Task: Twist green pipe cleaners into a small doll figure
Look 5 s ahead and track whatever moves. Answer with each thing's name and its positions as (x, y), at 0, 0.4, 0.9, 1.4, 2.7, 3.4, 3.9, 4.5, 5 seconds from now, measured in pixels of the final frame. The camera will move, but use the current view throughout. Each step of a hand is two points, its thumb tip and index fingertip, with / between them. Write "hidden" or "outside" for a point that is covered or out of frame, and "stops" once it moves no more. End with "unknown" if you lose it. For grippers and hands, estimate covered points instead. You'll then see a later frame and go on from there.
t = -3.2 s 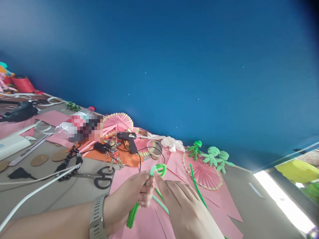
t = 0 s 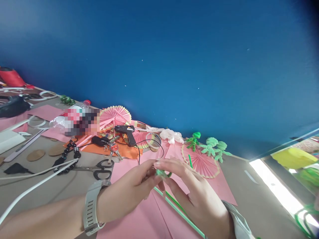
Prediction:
looped green pipe cleaner bundle with pale wrap: (159, 174) (152, 170) (156, 176) (152, 183) (155, 179) (153, 178) (153, 181) (152, 185) (154, 184)
left hand: (161, 174)/(164, 178) (162, 174)/(163, 159) (164, 180)/(167, 162) (153, 163)/(160, 183) (156, 172)/(162, 183) (153, 176)/(160, 188) (148, 172)/(159, 174) (154, 172)/(161, 173) (151, 168)/(160, 189)
right hand: (170, 179)/(158, 166) (170, 178)/(159, 171) (165, 177)/(164, 161) (163, 181)/(160, 169) (157, 184)/(160, 160) (164, 183)/(167, 172) (165, 183)/(162, 185) (169, 177)/(167, 164) (172, 181)/(165, 179)

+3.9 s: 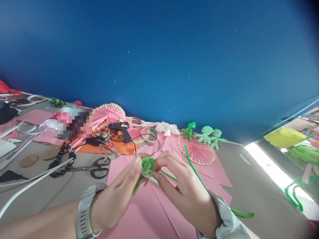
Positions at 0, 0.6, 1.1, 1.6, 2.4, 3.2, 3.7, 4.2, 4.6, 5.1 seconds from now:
looped green pipe cleaner bundle with pale wrap: (145, 173) (145, 177) (146, 176) (146, 174) (139, 170) (149, 180) (156, 181) (158, 182) (154, 179) (139, 177)
left hand: (139, 165)/(152, 165) (146, 164)/(153, 164) (142, 161)/(151, 179) (145, 163)/(146, 188) (141, 155)/(146, 174) (151, 169)/(156, 188) (157, 182)/(161, 203) (159, 184)/(166, 207) (153, 178)/(153, 208) (144, 156)/(144, 175)
right hand: (156, 173)/(153, 175) (161, 167)/(157, 154) (164, 170)/(156, 170) (158, 171)/(153, 169) (162, 167)/(154, 157) (154, 179)/(153, 167) (157, 191)/(152, 175) (163, 192)/(156, 178) (161, 186)/(149, 177) (163, 171)/(164, 172)

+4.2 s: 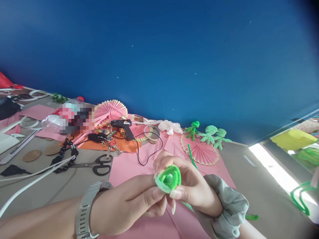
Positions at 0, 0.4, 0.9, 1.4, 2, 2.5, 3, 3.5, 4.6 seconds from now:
looped green pipe cleaner bundle with pale wrap: (165, 183) (160, 180) (143, 176) (140, 172) (144, 177) (143, 178) (145, 183) (152, 162) (149, 180)
pale mint green pipe cleaner: (188, 206) (188, 206) (188, 206) (163, 168) (168, 154) (168, 161) (163, 173) (156, 175) (182, 166)
dark green pipe cleaner with hooked end: (191, 204) (191, 204) (191, 204) hidden hidden (213, 190) (214, 191) hidden (196, 165)
left hand: (165, 185)/(172, 209) (160, 179)/(159, 210) (147, 155)/(148, 174) (143, 152)/(145, 173) (150, 159)/(152, 170) (149, 160)/(154, 170) (147, 157)/(154, 178) (154, 163)/(154, 174) (147, 167)/(159, 181)
right hand: (172, 194)/(163, 179) (169, 188)/(155, 177) (167, 171)/(167, 171) (169, 170)/(164, 171) (165, 157)/(161, 159) (160, 163)/(157, 157) (164, 169)/(157, 171) (165, 166)/(157, 166) (161, 172)/(148, 160)

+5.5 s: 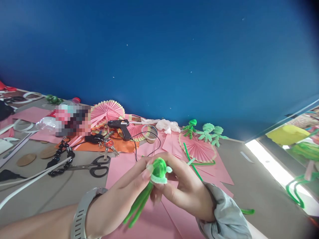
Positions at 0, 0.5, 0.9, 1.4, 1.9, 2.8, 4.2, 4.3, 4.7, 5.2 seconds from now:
looped green pipe cleaner bundle with pale wrap: (149, 187) (154, 190) (150, 196) (152, 186) (153, 186) (156, 174) (152, 168) (149, 165) (154, 161) (151, 158)
pale mint green pipe cleaner: (180, 166) (180, 167) (181, 172) (179, 167) (177, 170) (182, 180) (182, 177) (184, 174) (182, 174) (182, 178)
left hand: (148, 167)/(162, 165) (150, 167)/(157, 159) (154, 171)/(158, 162) (147, 169)/(153, 149) (143, 166)/(150, 148) (151, 175)/(156, 164) (151, 167)/(161, 161) (149, 163)/(158, 157) (152, 168)/(157, 176) (147, 163)/(150, 176)
right hand: (155, 180)/(151, 170) (152, 181)/(157, 175) (147, 188)/(155, 177) (152, 180)/(156, 164) (150, 181)/(156, 160) (155, 179)/(161, 188) (158, 168)/(156, 180) (160, 169)/(158, 167) (163, 167)/(162, 169) (162, 165)/(163, 172)

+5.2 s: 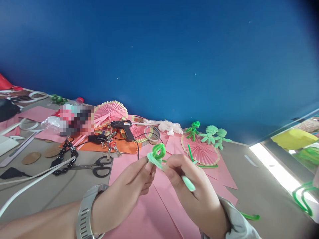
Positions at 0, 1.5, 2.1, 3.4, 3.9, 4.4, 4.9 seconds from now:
looped green pipe cleaner bundle with pale wrap: (155, 160) (183, 226) (161, 175) (150, 179) (154, 182) (158, 168) (158, 177)
pale mint green pipe cleaner: (187, 181) (199, 191) (182, 176) (193, 177) (197, 181) (185, 173) (175, 176)
left hand: (151, 165)/(154, 178) (172, 229)/outside (152, 180)/(152, 193) (149, 169)/(151, 196) (153, 163)/(159, 190) (156, 166)/(157, 183) (158, 181)/(157, 191)
right hand: (166, 167)/(167, 174) (183, 210)/(180, 216) (165, 179)/(162, 180) (164, 173)/(167, 179) (165, 180)/(172, 187) (175, 169)/(169, 172) (166, 178)/(164, 180)

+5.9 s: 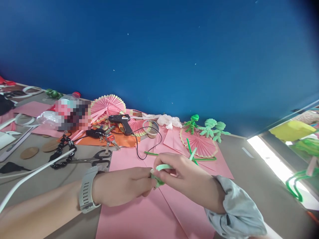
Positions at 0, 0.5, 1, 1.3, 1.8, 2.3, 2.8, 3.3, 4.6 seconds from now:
looped green pipe cleaner bundle with pale wrap: (156, 178) (143, 183) (149, 179) (146, 166) (148, 164) (144, 168) (140, 164) (142, 164) (147, 165)
pale mint green pipe cleaner: (175, 166) (172, 164) (179, 162) (185, 156) (178, 162) (175, 172) (175, 160) (171, 158) (168, 163)
left hand: (151, 185)/(149, 196) (156, 174)/(142, 185) (156, 171)/(157, 186) (153, 155)/(149, 172) (153, 156)/(152, 171) (146, 148)/(143, 171) (143, 142)/(145, 165) (144, 146)/(147, 169) (144, 152)/(146, 170)
right hand: (158, 170)/(159, 176) (157, 187)/(151, 170) (158, 177)/(156, 166) (160, 164)/(162, 144) (166, 159)/(158, 157) (165, 166)/(155, 160) (172, 160)/(169, 160) (168, 161)/(162, 160) (167, 163)/(159, 163)

